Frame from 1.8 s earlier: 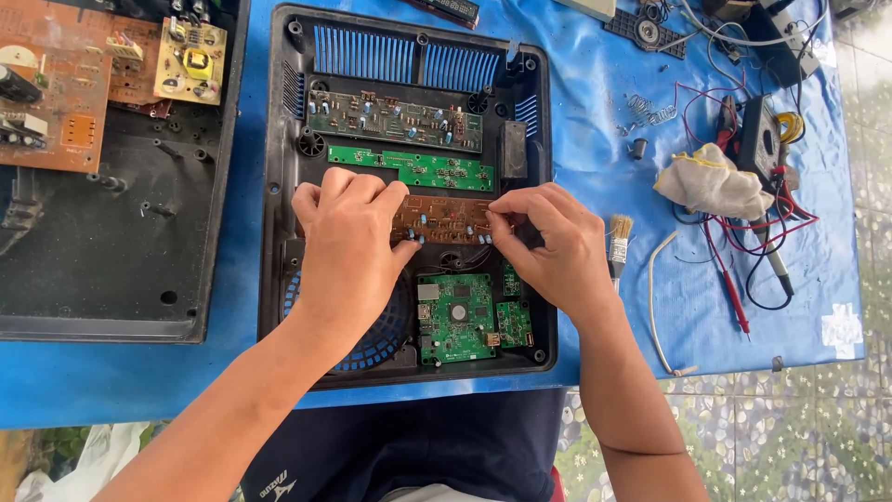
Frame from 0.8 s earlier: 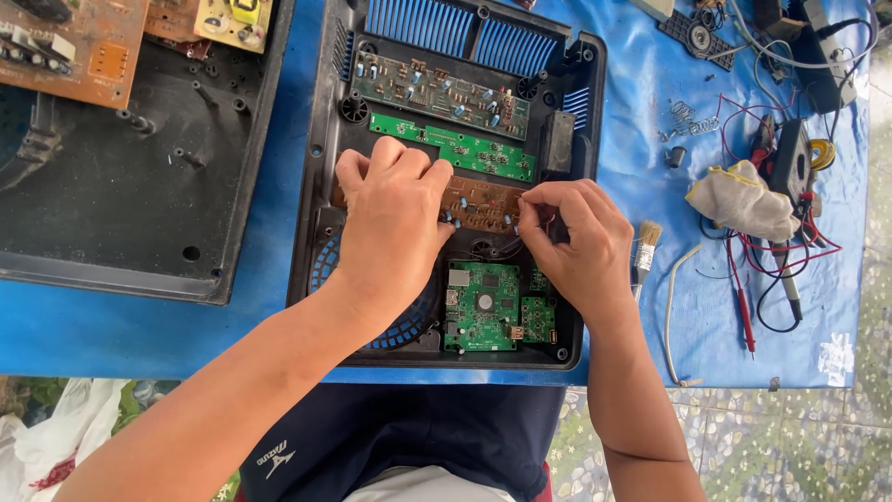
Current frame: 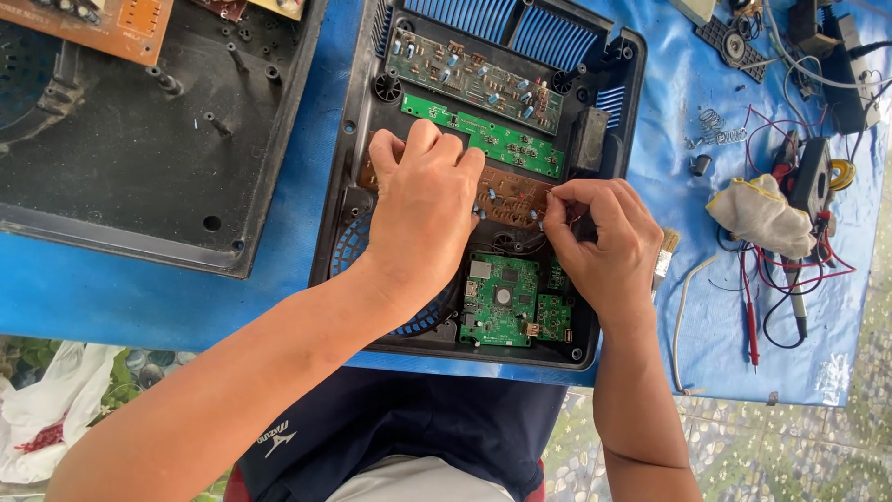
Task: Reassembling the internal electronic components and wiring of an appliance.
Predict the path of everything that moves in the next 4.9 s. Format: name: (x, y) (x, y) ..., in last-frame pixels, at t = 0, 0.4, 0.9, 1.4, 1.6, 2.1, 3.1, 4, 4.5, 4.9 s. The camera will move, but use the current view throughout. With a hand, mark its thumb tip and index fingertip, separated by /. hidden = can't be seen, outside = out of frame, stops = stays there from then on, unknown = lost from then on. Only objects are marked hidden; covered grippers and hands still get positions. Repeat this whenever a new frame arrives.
left hand: (496, 215)/(481, 146) (492, 197)/(483, 161) (469, 185)/(476, 171) (463, 179)/(478, 168) (457, 178)/(475, 169) (480, 194)/(480, 162) (489, 196)/(483, 153) (476, 187)/(478, 168) (475, 187)/(474, 170) (466, 183)/(477, 167)

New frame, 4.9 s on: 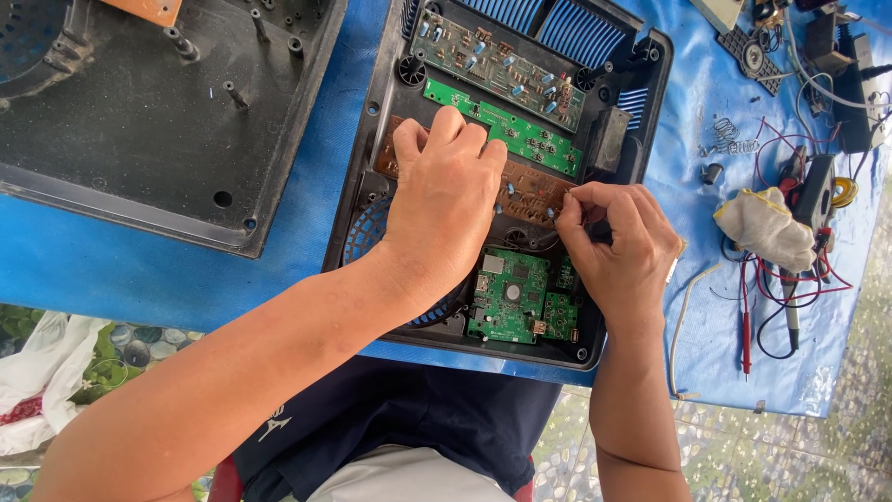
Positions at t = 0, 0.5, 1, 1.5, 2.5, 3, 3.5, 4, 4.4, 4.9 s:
thin red and black wire lead: (585, 216) (585, 215) (584, 215) (591, 213) (590, 196) (589, 207) (587, 206) (616, 215) (626, 212) (600, 205)
left hand: (485, 175)/(498, 160) (483, 167)/(492, 160) (477, 164)/(491, 162) (490, 172)/(500, 164) (486, 166)/(492, 169) (481, 170)/(495, 177) (520, 208)/(538, 137) (578, 241)/(595, 237) (547, 271)/(546, 285) (463, 224)/(462, 192)
right hand: (579, 191)/(577, 195) (579, 190)/(578, 196) (571, 185)/(571, 189) (579, 188)/(579, 170) (585, 183)/(591, 178) (575, 185)/(575, 189) (597, 191)/(590, 188) (578, 246)/(577, 253) (559, 283)/(575, 298) (612, 201)/(610, 197)

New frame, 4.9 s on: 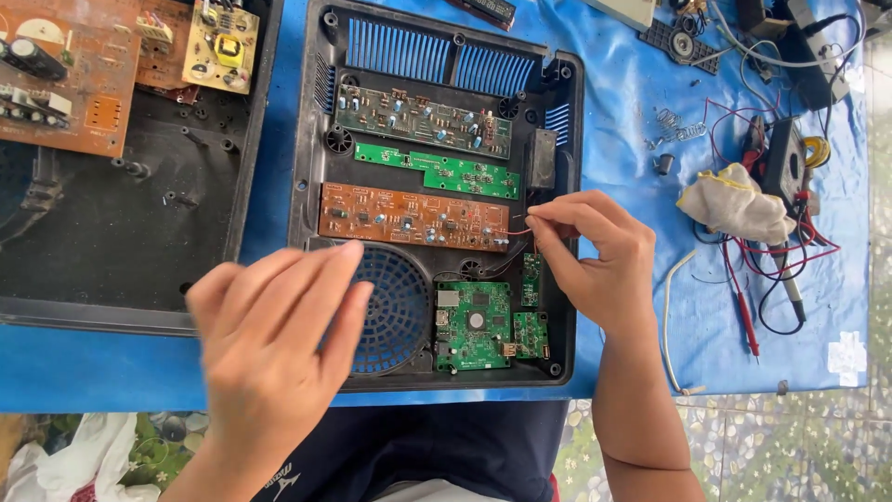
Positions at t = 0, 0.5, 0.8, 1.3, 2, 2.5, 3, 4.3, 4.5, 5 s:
left hand: (367, 279)/(358, 252) (407, 240)/(422, 172) (398, 224)/(435, 195) (424, 244)/(433, 186) (417, 246)/(413, 194) (413, 243)/(414, 197) stops
right hand: (536, 220)/(532, 217) (526, 221)/(524, 213) (524, 220)/(521, 215) (520, 217)/(517, 212) (527, 200)/(523, 204) (521, 204)/(518, 209) (524, 205)/(520, 210) (508, 206)/(504, 207) stops

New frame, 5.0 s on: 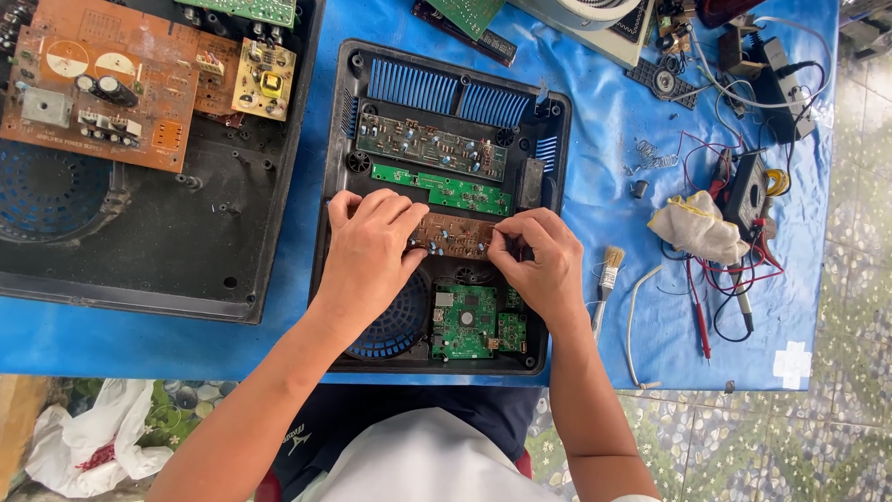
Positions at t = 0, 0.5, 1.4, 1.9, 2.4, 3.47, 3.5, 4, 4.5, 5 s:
thin red and black wire lead: (510, 240) (508, 242) (507, 241) (505, 240) (508, 240) (500, 231) (500, 231) (497, 229) (490, 229) (490, 231)
left hand: (422, 249)/(427, 214) (421, 250)/(426, 214) (421, 250)/(426, 214) (420, 249)/(426, 212) (422, 248)/(427, 213) (420, 249)/(427, 215) (420, 250)/(427, 215) (419, 250)/(426, 216) (418, 250)/(427, 215) (418, 246)/(458, 230)
right hand: (501, 231)/(497, 230) (498, 234)/(493, 235) (499, 233)/(496, 231) (497, 233)/(492, 231) (500, 229)/(496, 230) (484, 223)/(481, 224) (484, 223)/(480, 224) (478, 218)/(476, 221) (477, 221)/(471, 217) (481, 225)/(469, 220)

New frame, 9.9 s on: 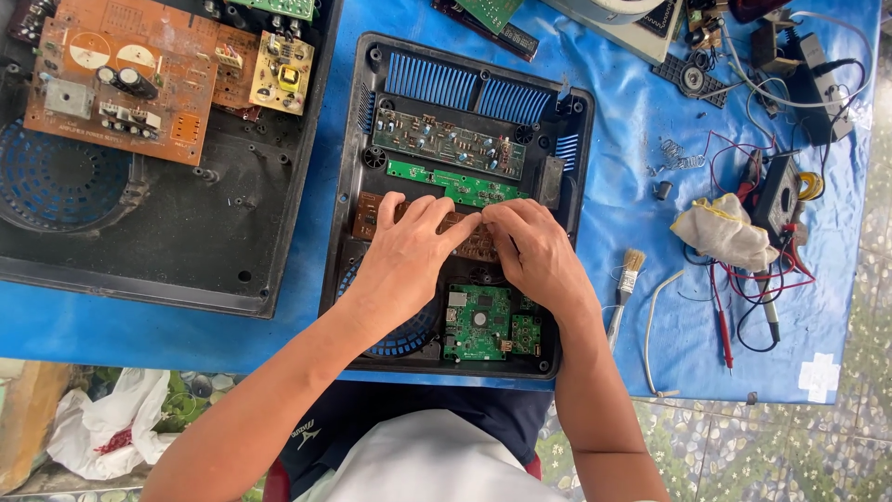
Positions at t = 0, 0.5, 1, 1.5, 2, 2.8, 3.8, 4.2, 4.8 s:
left hand: (427, 248)/(472, 227) (428, 247)/(466, 235) (432, 244)/(475, 224) (430, 244)/(474, 225) (430, 247)/(467, 221) (453, 242)/(457, 209) (432, 245)/(470, 228) stops

